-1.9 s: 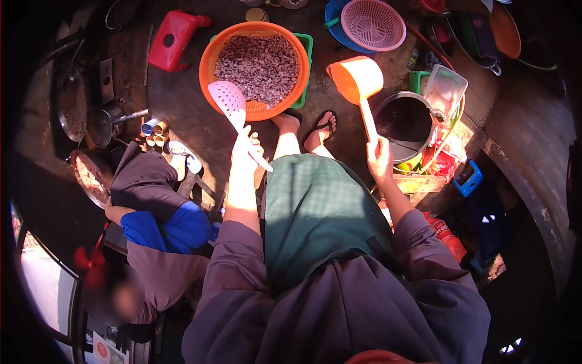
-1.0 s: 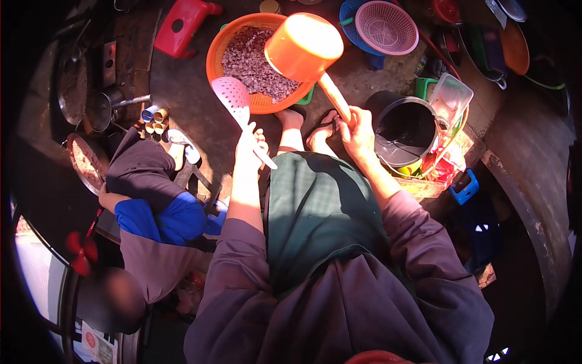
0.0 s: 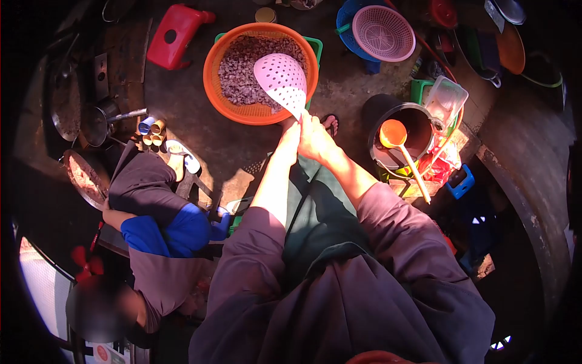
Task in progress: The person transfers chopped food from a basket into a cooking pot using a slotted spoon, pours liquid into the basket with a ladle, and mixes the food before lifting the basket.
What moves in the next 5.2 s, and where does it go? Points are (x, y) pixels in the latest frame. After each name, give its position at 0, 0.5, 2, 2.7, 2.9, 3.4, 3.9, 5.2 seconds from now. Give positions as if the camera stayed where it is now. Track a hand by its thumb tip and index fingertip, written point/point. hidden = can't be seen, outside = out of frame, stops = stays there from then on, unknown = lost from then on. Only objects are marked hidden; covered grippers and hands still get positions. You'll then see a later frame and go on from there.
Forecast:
orange plastic colander basket: (260, 74) (261, 72) (271, 85) (269, 87) (268, 87) stops
pink slotted spoon: (286, 89) (283, 63) (282, 58) (275, 59) (275, 59) (273, 58) stops
left hand: (301, 119)/(309, 119) (237, 114)/(237, 114) (232, 124)/(232, 127) (236, 130)/(237, 134) stops
right hand: (299, 130)/(303, 115) (316, 77)/(312, 72) (319, 60)/(312, 55) (311, 53)/(305, 50) (311, 54)/(305, 50) (309, 53)/(303, 49) stops

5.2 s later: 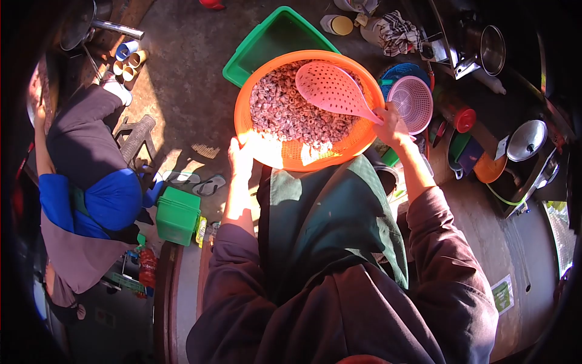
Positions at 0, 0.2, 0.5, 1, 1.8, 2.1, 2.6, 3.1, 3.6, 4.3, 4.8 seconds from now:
pink slotted spoon: (339, 94) (339, 94) (338, 94) (337, 94) (336, 93) (337, 94) (335, 84) (328, 82) (330, 83) (329, 82) (334, 84)
left hand: (252, 138)/(249, 139) (252, 139)/(248, 139) (252, 139)/(249, 139) (252, 138)/(249, 140) (251, 140)/(248, 140) (251, 138)/(246, 139) (251, 136)/(248, 136) (257, 144)/(252, 151) (253, 144)/(255, 141) (254, 141)/(257, 141) (253, 132)/(252, 131)
right hand: (378, 124)/(374, 112) (379, 123)/(373, 113) (379, 123)/(373, 113) (378, 123)/(373, 112) (375, 122)/(371, 111) (375, 121)/(370, 111) (376, 110)/(370, 98) (375, 103)/(369, 92) (374, 106)/(368, 95) (373, 103)/(366, 92) (371, 110)/(366, 100)

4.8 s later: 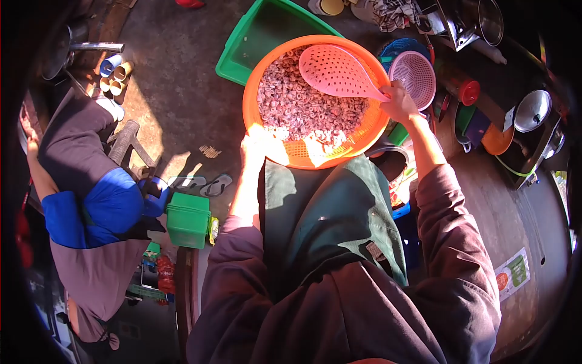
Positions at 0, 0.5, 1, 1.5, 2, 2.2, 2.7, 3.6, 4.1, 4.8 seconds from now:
orange plastic colander basket: (316, 102) (321, 100) (319, 101) (318, 105) (320, 107) (320, 108) (323, 109) (326, 106) stops
pink slotted spoon: (345, 76) (350, 85) (358, 78) (361, 87) (359, 110) (368, 97) (350, 115) (345, 117) (340, 115) (359, 125)
left hand: (263, 133)/(262, 132) (262, 129)/(263, 128) (264, 129)/(264, 123) (263, 134)/(264, 124) (262, 132)/(260, 117) (263, 132)/(261, 119) (264, 134)/(258, 116) (267, 133)/(262, 112) (270, 131)/(264, 108) (263, 129)/(258, 109)
right hand: (386, 102)/(380, 91) (392, 110)/(385, 97) (392, 116)/(379, 89) (397, 135)/(384, 102) (383, 161)/(382, 133) (396, 143)/(393, 113) (368, 151)/(363, 131) (365, 135)/(365, 126) (359, 131)/(357, 126) (381, 153)/(387, 153)

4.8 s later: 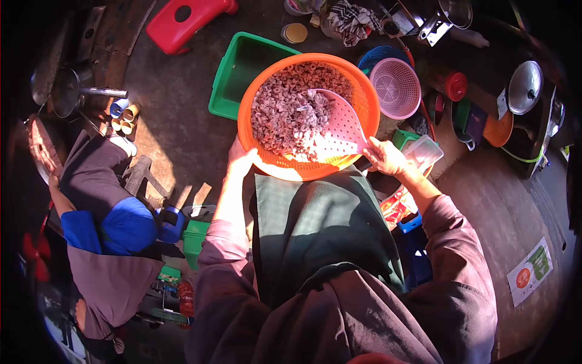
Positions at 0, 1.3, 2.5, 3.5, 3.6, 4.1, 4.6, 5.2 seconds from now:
pink slotted spoon: (337, 129) (350, 137) (352, 129) hidden hidden outside (327, 95) (317, 113)
right hand: (364, 152)/(371, 151) (374, 180)/(377, 182) (376, 175)/(383, 184) unknown

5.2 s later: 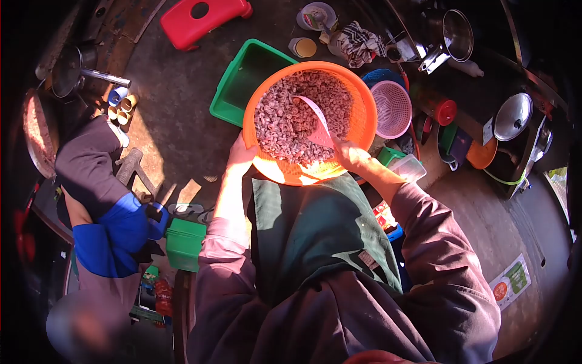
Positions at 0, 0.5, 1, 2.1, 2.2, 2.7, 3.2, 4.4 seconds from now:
pink slotted spoon: (318, 126) (314, 130) (317, 134) (347, 136) (348, 134) (407, 55) hidden outside
right hand: (337, 148)/(333, 132) (331, 147)/(327, 134) (341, 150)/(335, 139) (380, 167)/(372, 153) (383, 166)/(374, 153) (447, 112)/(427, 96) unknown

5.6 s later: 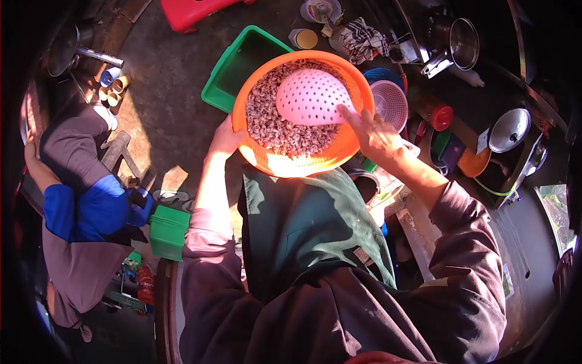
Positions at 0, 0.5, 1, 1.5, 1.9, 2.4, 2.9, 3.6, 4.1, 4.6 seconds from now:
pink slotted spoon: (323, 101) (311, 117) (303, 120) (317, 127) (336, 125) (341, 137) (349, 136) hidden hidden hidden
right hand: (362, 133)/(346, 107) (333, 138)/(327, 122) (325, 136)/(318, 127) (347, 146)/(339, 140) (371, 158)/(363, 150) (376, 167)/(370, 163) (384, 168)/(379, 169) (517, 49)/(503, 37) unknown

